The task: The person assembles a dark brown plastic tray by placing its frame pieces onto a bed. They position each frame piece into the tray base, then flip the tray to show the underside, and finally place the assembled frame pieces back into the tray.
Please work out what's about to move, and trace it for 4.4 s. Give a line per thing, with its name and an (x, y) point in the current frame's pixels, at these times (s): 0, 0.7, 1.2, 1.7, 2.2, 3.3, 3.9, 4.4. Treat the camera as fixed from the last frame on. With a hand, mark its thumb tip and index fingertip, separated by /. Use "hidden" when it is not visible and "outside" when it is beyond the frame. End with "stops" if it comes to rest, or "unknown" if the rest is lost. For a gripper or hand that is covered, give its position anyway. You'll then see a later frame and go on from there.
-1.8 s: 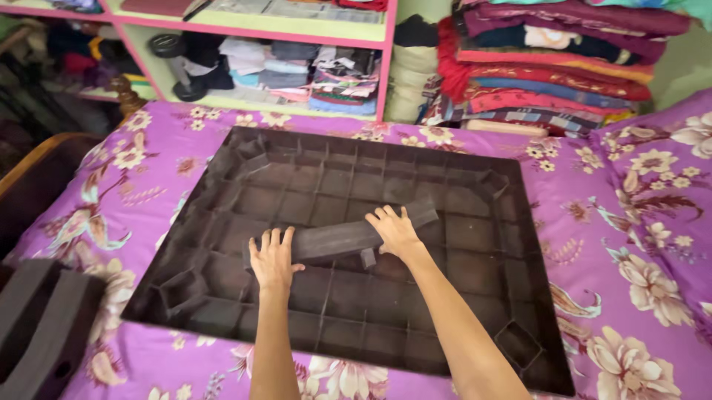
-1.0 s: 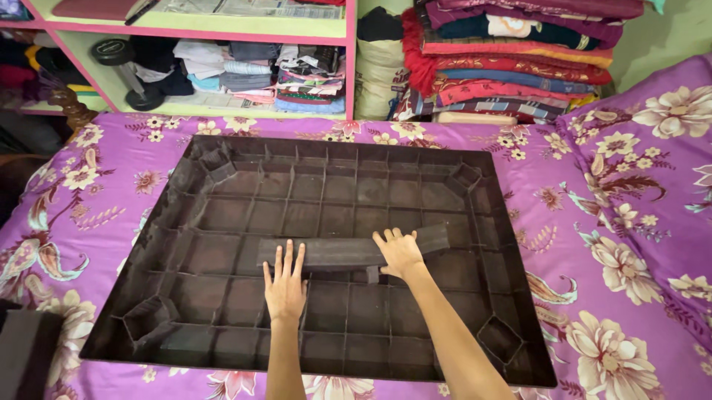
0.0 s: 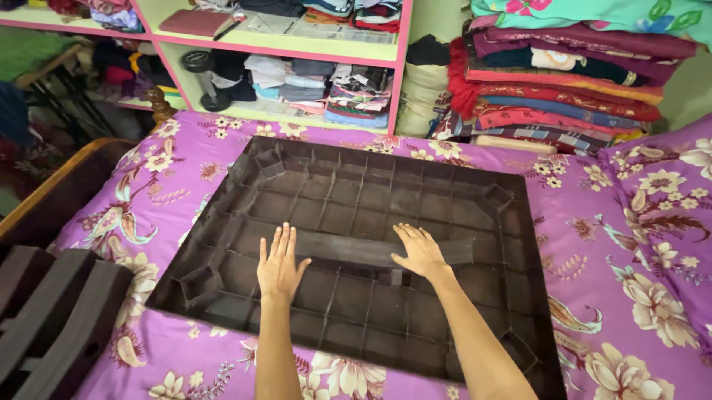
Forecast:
dark brown curved plastic leg piece: (378, 252) (378, 252) (378, 252) (378, 252) (377, 239) (378, 241) (371, 237) (369, 240)
left hand: (310, 261)/(291, 227) (341, 325)/(335, 284) (339, 328)/(336, 289) (341, 324)/(339, 287) (341, 318)/(341, 284) (346, 314)/(339, 275) (306, 269)/(287, 246) (241, 260)/(216, 238)
right hand: (393, 257)/(396, 224) (402, 297)/(401, 261) (400, 288)/(400, 255) (402, 284)/(401, 251) (395, 281)/(397, 230) (388, 277)/(397, 236) (397, 258)/(396, 229) (338, 214)/(344, 197)

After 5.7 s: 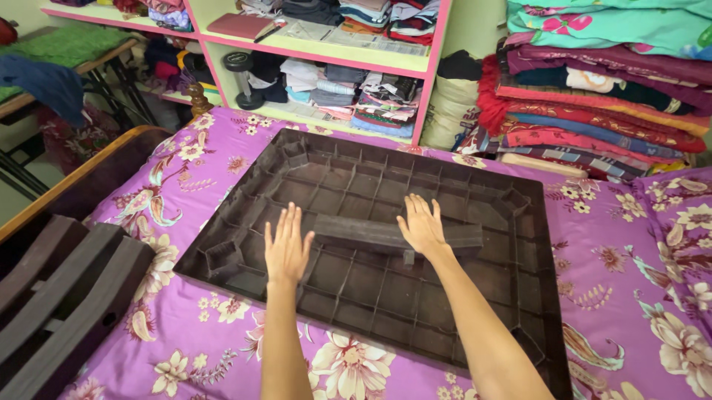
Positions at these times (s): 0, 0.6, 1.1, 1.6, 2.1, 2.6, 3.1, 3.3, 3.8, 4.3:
dark brown curved plastic leg piece: (80, 324) (80, 324) (80, 324) (80, 324) (80, 324) (46, 388) outside outside outside outside
left hand: (312, 232)/(296, 207) (232, 186)/(209, 161) (160, 228)/(127, 206) (80, 319)/(32, 306) outside outside outside outside outside outside
right hand: (399, 218)/(408, 197) (348, 151)/(356, 125) (276, 167)/(278, 141) (176, 247)/(177, 220) (110, 334)/(97, 302) (117, 363)/(82, 334) (88, 393)/(61, 351) (87, 396)/(60, 353) (107, 381)/(56, 357) (105, 356)/(65, 357)

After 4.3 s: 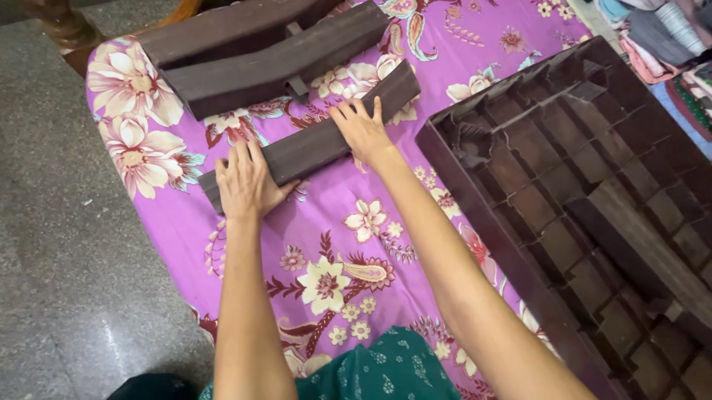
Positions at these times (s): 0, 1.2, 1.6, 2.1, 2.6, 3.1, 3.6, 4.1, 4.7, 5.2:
dark brown curved plastic leg piece: (311, 147) (551, 274) (654, 303) outside outside outside outside outside outside outside
left hand: (302, 186)/(253, 150) (398, 222)/(371, 160) (456, 228)/(457, 157) (532, 255)/(564, 193) (604, 290)/(661, 246) (601, 300)/(648, 262) (607, 291)/(654, 254) (616, 282)/(665, 248) (615, 265)/(663, 231) (616, 263)/(670, 231)
right hand: (351, 136)/(331, 110) (476, 205)/(474, 150) (535, 235)/(555, 183) (603, 291)/(636, 245) (659, 350)/(696, 312) (652, 357)/(688, 332) (652, 345)/(699, 343) (656, 337)/(700, 329) (656, 328)/(702, 318) (666, 329)/(711, 320)

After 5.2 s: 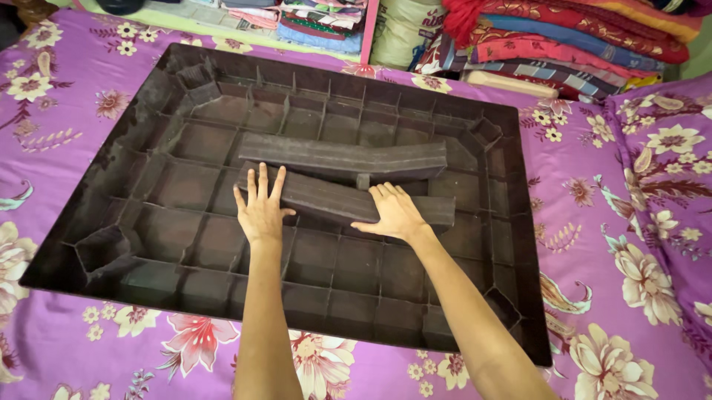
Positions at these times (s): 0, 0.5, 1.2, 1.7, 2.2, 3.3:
left hand: (294, 213)/(283, 165) (294, 214)/(282, 166) (295, 213)/(274, 168) (285, 225)/(267, 188) (272, 232)/(259, 198) (134, 286)/(76, 260)
right hand: (354, 227)/(373, 189) (352, 227)/(373, 189) (346, 222)/(368, 186) (348, 218)/(367, 184) (350, 211)/(367, 182) (270, 213)/(262, 180)

